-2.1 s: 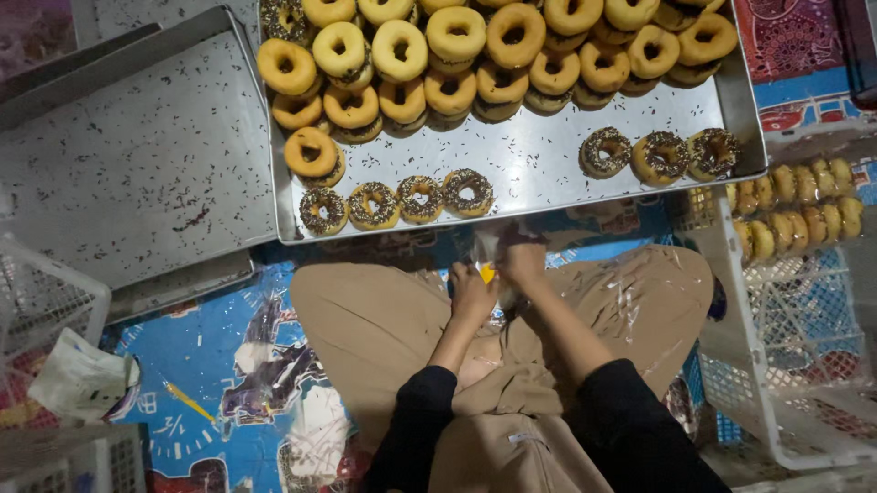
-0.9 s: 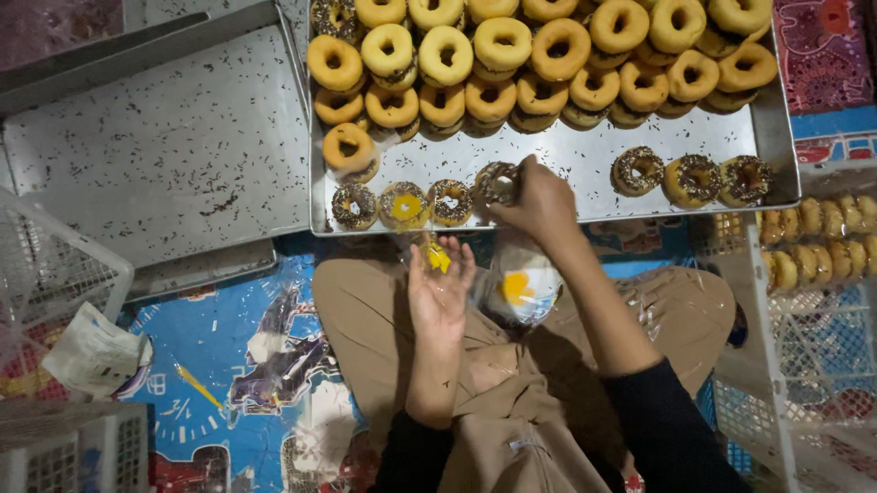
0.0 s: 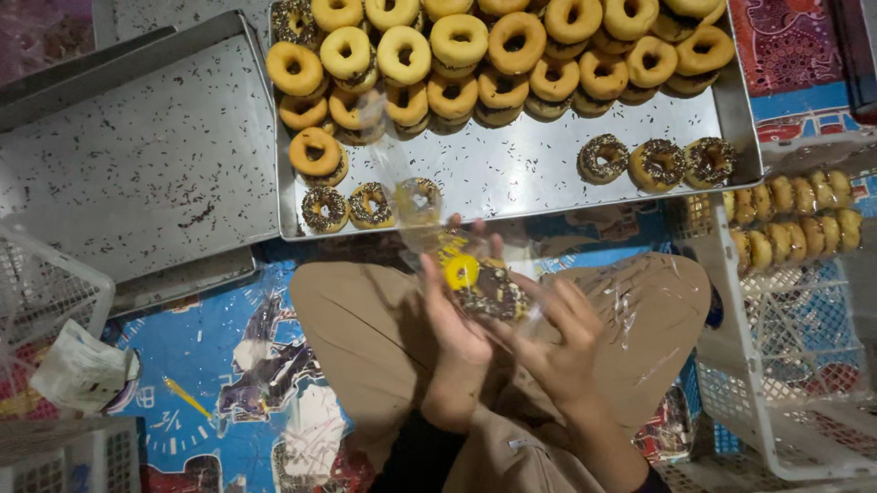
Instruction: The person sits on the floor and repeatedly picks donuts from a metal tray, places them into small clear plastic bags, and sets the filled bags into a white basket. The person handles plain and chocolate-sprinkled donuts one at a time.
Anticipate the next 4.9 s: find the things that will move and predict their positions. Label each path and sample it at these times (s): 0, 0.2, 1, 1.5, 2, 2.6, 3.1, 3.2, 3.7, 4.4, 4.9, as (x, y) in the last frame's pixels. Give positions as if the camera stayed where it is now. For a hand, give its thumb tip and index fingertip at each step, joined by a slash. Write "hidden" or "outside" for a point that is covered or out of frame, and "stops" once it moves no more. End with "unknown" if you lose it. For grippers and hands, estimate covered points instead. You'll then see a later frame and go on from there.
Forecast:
chocolate-sprinkled donut: (491, 292) (475, 272) (499, 287) (520, 300) (441, 322) (438, 262) hidden hidden hidden hidden hidden
chocolate-sprinkled donut: (418, 200) (418, 200) (418, 200) (418, 200) (418, 200) (418, 200) (418, 200) (418, 200) (406, 196) (397, 257) (542, 340)
clear plastic bag with yellow logo: (462, 271) (462, 261) (506, 315) (527, 299) (442, 325) (439, 261) hidden hidden hidden hidden hidden
clear plastic bag with yellow logo: hidden hidden hidden hidden hidden (489, 278) (502, 261) (527, 245) (326, 258) (383, 260) (541, 340)
left hand: (421, 258)/(456, 222) (427, 270)/(468, 223) (522, 328)/(525, 301) (533, 328)/(525, 325) (420, 274)/(419, 275) (421, 258)/(413, 263) (523, 293)/(533, 275) (506, 316)/(493, 275) (293, 268)/(307, 253) (386, 264)/(367, 224) (500, 326)/(491, 314)
right hand: (485, 316)/(515, 270) (508, 309)/(516, 260) (554, 334)/(540, 293) (538, 344)/(540, 332) (480, 300)/(476, 269) (511, 272)/(516, 269) (514, 297)/(501, 274) (502, 290)/(504, 253) (401, 222)/(425, 196) (432, 312)/(437, 264) (547, 310)/(535, 292)

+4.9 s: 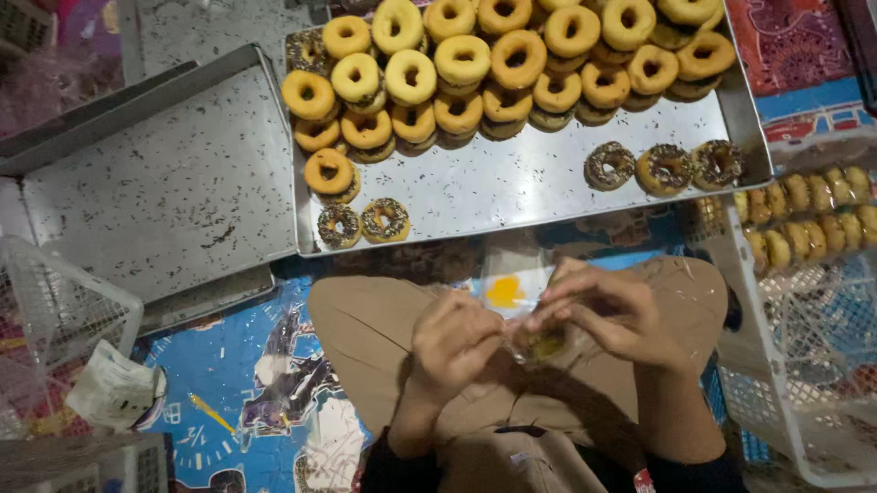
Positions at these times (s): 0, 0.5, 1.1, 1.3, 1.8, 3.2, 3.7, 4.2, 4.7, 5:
chocolate-sprinkled donut: (543, 342) (498, 313) (424, 284) (417, 328) hidden hidden hidden (457, 261) (457, 261) hidden
chocolate-sprinkled donut: (385, 220) (385, 220) (385, 220) (385, 220) (385, 220) (417, 298) (435, 279) (498, 299) (434, 318) (414, 288)
clear plastic bag with yellow logo: (543, 342) (500, 312) (424, 283) (417, 327) hidden hidden hidden (457, 261) (457, 261) hidden
clear plastic bag with yellow logo: hidden hidden hidden hidden (486, 292) (346, 279) (431, 278) (498, 299) (434, 317) (414, 288)
left hand: (503, 331)/(494, 320) (493, 358)/(502, 334) (403, 281)/(397, 279) (393, 323)/(384, 327) (434, 270)/(427, 270) (325, 281)/(325, 251) (405, 277)/(388, 255) (489, 337)/(477, 330) (419, 285)/(417, 282) (393, 293)/(388, 294)
right hand: (546, 313)/(534, 296) (528, 334)/(527, 316) (445, 277)/(448, 282) (433, 325)/(436, 339) (503, 273)/(506, 261) (438, 305)/(432, 262) (445, 321)/(441, 305) (504, 341)/(497, 326) (541, 309)/(532, 275) (433, 291)/(435, 295)

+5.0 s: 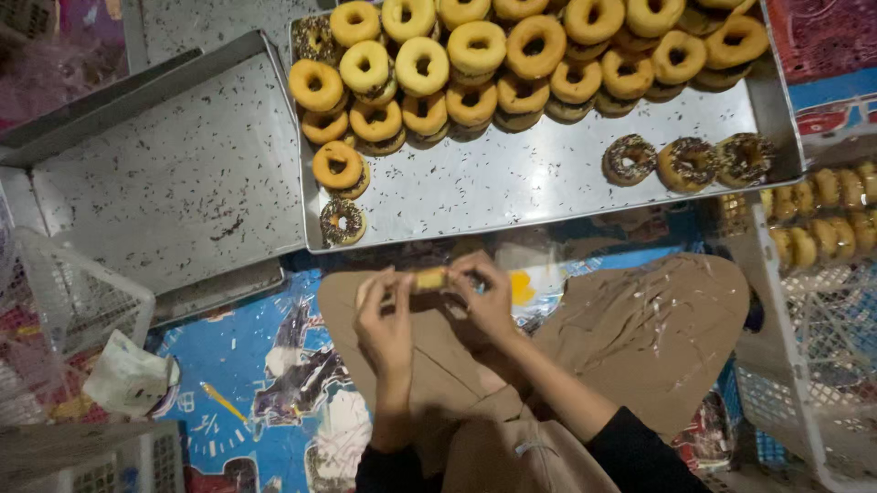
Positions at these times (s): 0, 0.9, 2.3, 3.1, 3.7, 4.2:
chocolate-sprinkled donut: (430, 279) (462, 259) hidden hidden hidden hidden
chocolate-sprinkled donut: (341, 220) (341, 220) (341, 220) (341, 220) (327, 201) (393, 286)
clear plastic bag with yellow logo: (430, 279) (464, 258) hidden hidden hidden hidden
clear plastic bag with yellow logo: hidden hidden (498, 283) (398, 276) (316, 304) (380, 283)
left hand: (409, 285)/(404, 285) (444, 241)/(456, 250) (468, 303)/(460, 282) (352, 288)/(365, 255) (289, 306)/(300, 289) (359, 290)/(356, 256)
right hand: (450, 283)/(452, 286) (466, 265)/(500, 239) (513, 260)/(514, 247) (412, 349)/(392, 300) (355, 218)/(345, 182) (426, 312)/(415, 276)

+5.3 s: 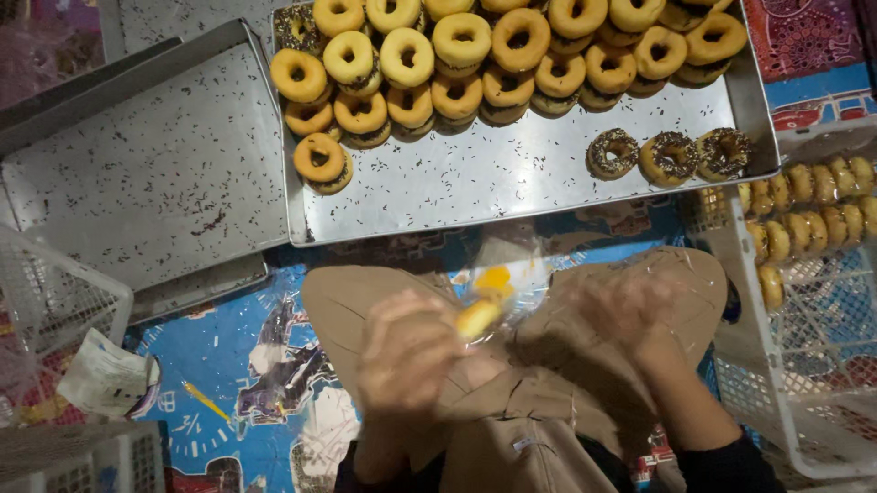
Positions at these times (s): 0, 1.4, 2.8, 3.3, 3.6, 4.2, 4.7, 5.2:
golden donut with sprinkled underside: (318, 157) (318, 157) (375, 275) (508, 351) (500, 340) (480, 315) (402, 276) hidden
clear plastic bag with yellow logo: hidden (488, 257) (347, 268) (508, 355) (520, 335) (482, 313) (403, 278) hidden
left hand: (471, 339)/(457, 339) (510, 273)/(511, 267) (359, 275)/(334, 240) (499, 329)/(484, 312) (518, 369)/(516, 349) (468, 346)/(465, 334) (392, 285)/(382, 286) (416, 253)/(409, 252)
right hand: (577, 255)/(578, 239) (510, 291)/(497, 273) (408, 300)/(403, 267) (517, 316)/(504, 295) (547, 342)/(537, 329) (568, 275)/(574, 241) (432, 287)/(437, 293) (500, 255)/(504, 248)

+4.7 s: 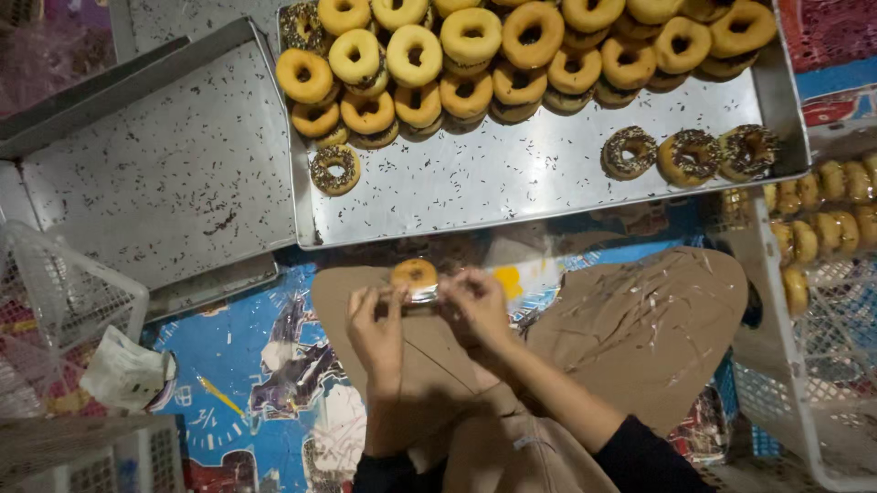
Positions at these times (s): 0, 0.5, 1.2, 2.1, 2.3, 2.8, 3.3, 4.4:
chocolate-sprinkled donut: (334, 170) (334, 170) (334, 170) (388, 266) (392, 278) (439, 275) (547, 352) (419, 309)
clear plastic bag with yellow logo: hidden (489, 278) (430, 262) (363, 258) (365, 263) (433, 277) (553, 360) (419, 309)
left hand: (404, 289)/(394, 290) (428, 252)/(421, 252) (385, 290)/(383, 250) (338, 276)/(336, 239) (356, 279)/(345, 222) (422, 274)/(426, 236) (509, 347)/(500, 331) (399, 308)/(390, 314)
right hand: (444, 290)/(449, 296) (513, 255)/(517, 248) (437, 335)/(425, 273) (409, 295)/(399, 240) (422, 306)/(405, 253) (486, 299)/(495, 276) (558, 323)/(546, 296) (442, 304)/(443, 320)

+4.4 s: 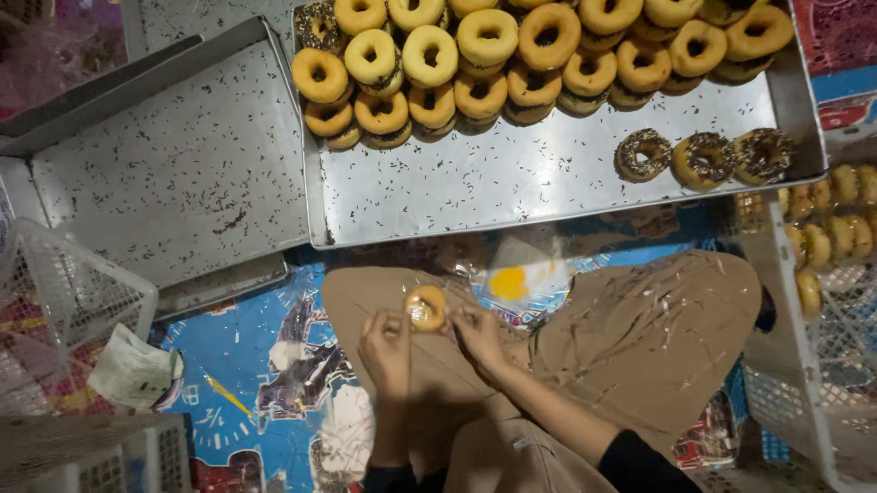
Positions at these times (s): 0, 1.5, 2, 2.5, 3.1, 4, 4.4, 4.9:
chocolate-sprinkled donut: (426, 308) (690, 267) (868, 252) hidden hidden hidden hidden hidden
chocolate-sprinkled donut: (641, 155) (641, 155) (641, 155) (641, 155) (641, 155) (641, 155) (594, 162) (475, 244)
clear plastic bag with yellow logo: (426, 308) (691, 267) (873, 251) hidden hidden hidden hidden hidden
clear plastic bag with yellow logo: hidden hidden hidden hidden (524, 270) (467, 245) (437, 227) (458, 227)
left hand: (407, 307)/(397, 312) (541, 321)/(534, 267) (499, 288)/(501, 271) (513, 274)/(505, 255) (521, 258)/(501, 257) (439, 229)/(453, 218) (404, 219)/(427, 197) (445, 242)/(461, 192)
right hand: (449, 303)/(450, 319) (690, 300)/(718, 228) (842, 256)/outside (685, 258)/(691, 248) (539, 260)/(536, 252) (575, 253)/(586, 208) (604, 200)/(626, 157) (503, 288)/(514, 244)

